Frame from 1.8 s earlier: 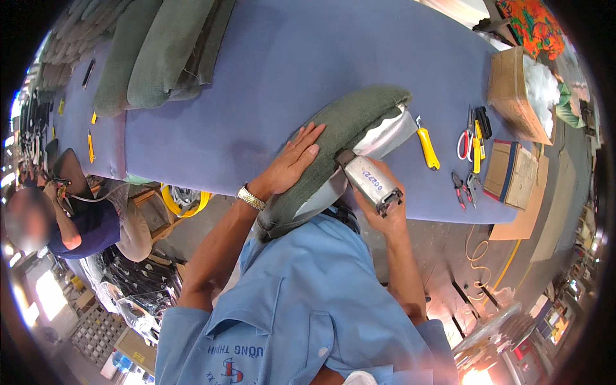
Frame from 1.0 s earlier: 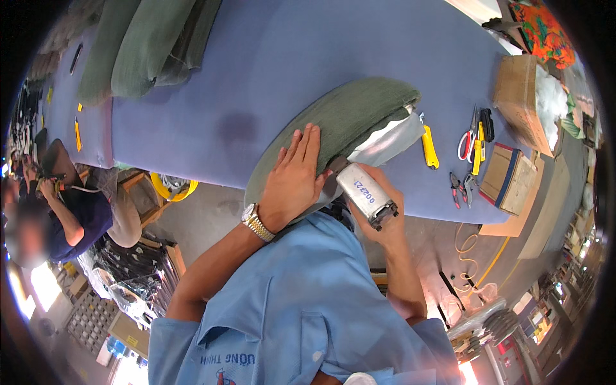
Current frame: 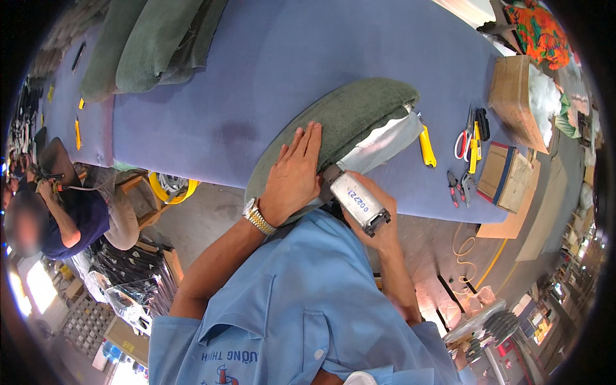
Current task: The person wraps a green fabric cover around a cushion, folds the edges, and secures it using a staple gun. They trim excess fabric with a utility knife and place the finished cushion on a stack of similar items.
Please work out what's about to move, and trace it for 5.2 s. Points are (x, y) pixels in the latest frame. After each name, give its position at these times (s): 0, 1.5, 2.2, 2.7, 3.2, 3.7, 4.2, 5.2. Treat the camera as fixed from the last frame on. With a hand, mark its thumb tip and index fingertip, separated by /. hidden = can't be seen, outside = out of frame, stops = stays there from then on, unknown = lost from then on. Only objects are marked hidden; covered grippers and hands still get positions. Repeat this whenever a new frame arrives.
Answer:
green fabric-covered cushion: (329, 140) (326, 145) (326, 147) (327, 143) (327, 144) (343, 136) (343, 127) (340, 122)
silver pneumatic staple gun: (357, 199) (350, 208) (345, 213) (339, 215) (337, 209) (374, 169) (355, 201) (355, 201)
left hand: (314, 173)/(316, 124) (306, 189)/(302, 138) (307, 187)/(304, 139) (304, 185)/(300, 135) (307, 187)/(302, 131) (341, 137)/(334, 99) (356, 104)/(344, 75) (309, 122)/(319, 110)
right hand: (346, 204)/(350, 175) (337, 213)/(344, 180) (334, 217)/(337, 184) (326, 223)/(333, 187) (323, 218)/(328, 183) (372, 178)/(385, 153) (343, 162)/(347, 144) (321, 137)/(328, 158)

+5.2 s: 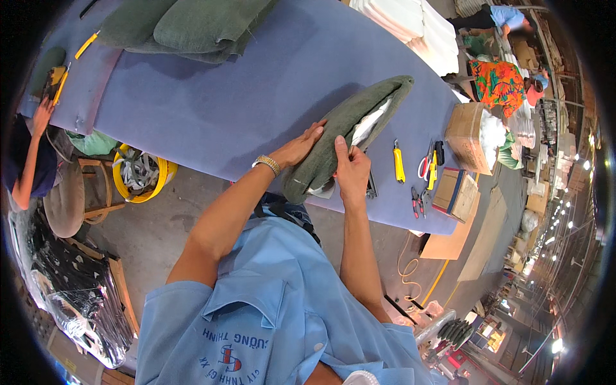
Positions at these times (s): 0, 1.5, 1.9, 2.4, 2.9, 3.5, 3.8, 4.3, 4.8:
silver pneumatic staple gun: (371, 186) (363, 182) (403, 176) (384, 173) (381, 175) (380, 183) (375, 182) (374, 184) (374, 188)
left hand: (322, 129)/(322, 122) (336, 159)/(316, 127) (340, 160)/(319, 128) (338, 166)/(322, 131) (338, 172)/(324, 136) (335, 175)/(325, 137) (334, 176)/(325, 137) (338, 182)/(321, 139) (328, 184)/(316, 142)
right hand: (339, 140)/(338, 159) (337, 183)/(351, 166) (395, 176)/(396, 174) (367, 188)/(370, 172) (367, 192)/(368, 176) (364, 199)/(365, 183) (360, 200)/(361, 180) (356, 196)/(358, 181) (358, 201)/(358, 188)

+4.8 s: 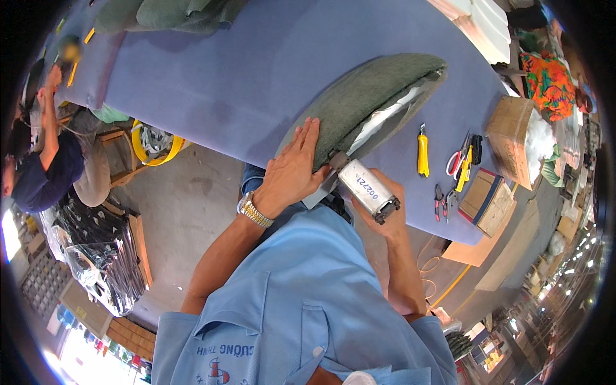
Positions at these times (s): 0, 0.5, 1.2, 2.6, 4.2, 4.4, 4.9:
silver pneumatic staple gun: (367, 187) (364, 191) (363, 190) (347, 203) (331, 205) (323, 197) (328, 200)
left hand: (322, 170)/(312, 118) (322, 170)/(314, 119) (323, 176)/(321, 117) (307, 181)/(304, 128) (292, 185)/(299, 137) (292, 179)/(290, 130) (295, 181)/(290, 136)
right hand: (352, 196)/(355, 181) (350, 198)/(353, 183) (347, 202)/(350, 181) (337, 214)/(340, 193) (319, 215)/(323, 192) (313, 207)/(316, 183) (316, 207)/(320, 189)

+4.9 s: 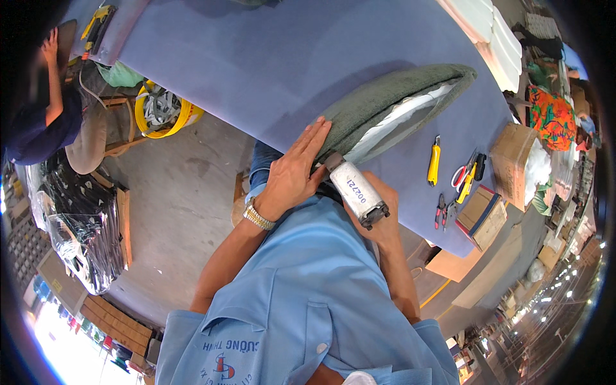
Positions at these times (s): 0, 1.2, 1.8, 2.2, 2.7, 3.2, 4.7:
green fabric-covered cushion: (383, 116) (392, 124) (380, 114) (412, 59) (328, 71) (342, 88) (390, 95)
silver pneumatic staple gun: (357, 191) (397, 205) (393, 162) stops
left hand: (321, 169)/(327, 122) (329, 170)/(333, 126) (339, 178)/(367, 144) (317, 104)/(321, 50) (250, 71)/(267, 79) (283, 88)/(306, 92) (376, 80)/(371, 71)
right hand: (344, 197)/(350, 179) (378, 212)/(387, 196) (414, 89)/(429, 91) (415, 79)/(452, 64) (294, 94)/(297, 59) (326, 112)/(349, 111) (372, 115)/(405, 95)

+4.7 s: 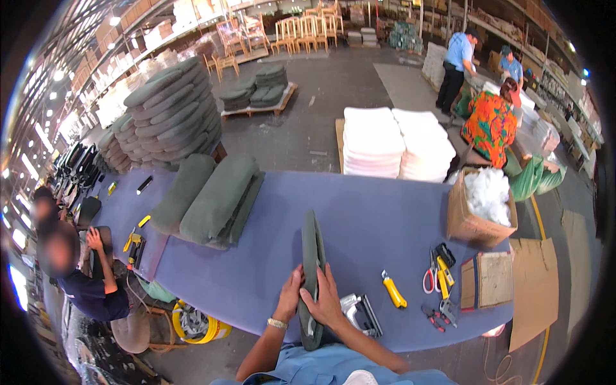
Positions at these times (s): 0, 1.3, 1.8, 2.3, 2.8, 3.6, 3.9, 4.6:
green fabric-covered cushion: (313, 274) (313, 255) stops
yellow utility knife: (394, 291) (376, 235) (355, 214) (337, 220) (331, 223) (332, 231) (335, 239) (339, 285)
left hand: (296, 271)/(301, 265) (322, 236)/(326, 228) (314, 221)/(306, 214) (309, 215)/(307, 222) (310, 215)/(307, 220) (308, 214)/(306, 220) (305, 209)/(303, 218) (321, 193)/(319, 200)
right hand: (301, 293)/(320, 268) (379, 238)/(375, 230) (352, 220)/(354, 213) (326, 223)/(332, 213) (321, 226)/(324, 214) (324, 235)/(326, 222) (325, 243)/(328, 229) (328, 288)/(332, 273)

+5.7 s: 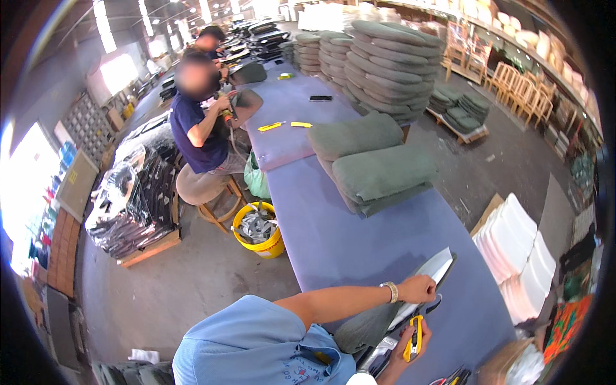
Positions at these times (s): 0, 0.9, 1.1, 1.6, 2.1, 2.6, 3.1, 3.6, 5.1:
green fabric-covered cushion: (393, 306) (398, 301) (400, 299) (406, 297) (408, 302) (403, 310) (393, 297) (387, 291) (367, 279)
yellow utility knife: (414, 339) (400, 347) (403, 345) (407, 343) (403, 349) (378, 366) (360, 362) (348, 366) (410, 372)
left hand: (432, 299)/(426, 298) (437, 293)/(431, 294) (439, 304)/(433, 297) (422, 313)/(424, 306) (431, 309)/(427, 309) (431, 313)/(426, 312) (419, 305)/(416, 305) (421, 304)/(416, 302) (278, 289)/(277, 290)
right hand: (413, 328)/(422, 322) (398, 336)/(409, 330) (401, 335)/(412, 329) (404, 330)/(413, 324) (402, 339)/(412, 333) (381, 355)/(393, 350) (358, 348)/(374, 348) (344, 350)/(363, 350) (382, 328)/(392, 323)

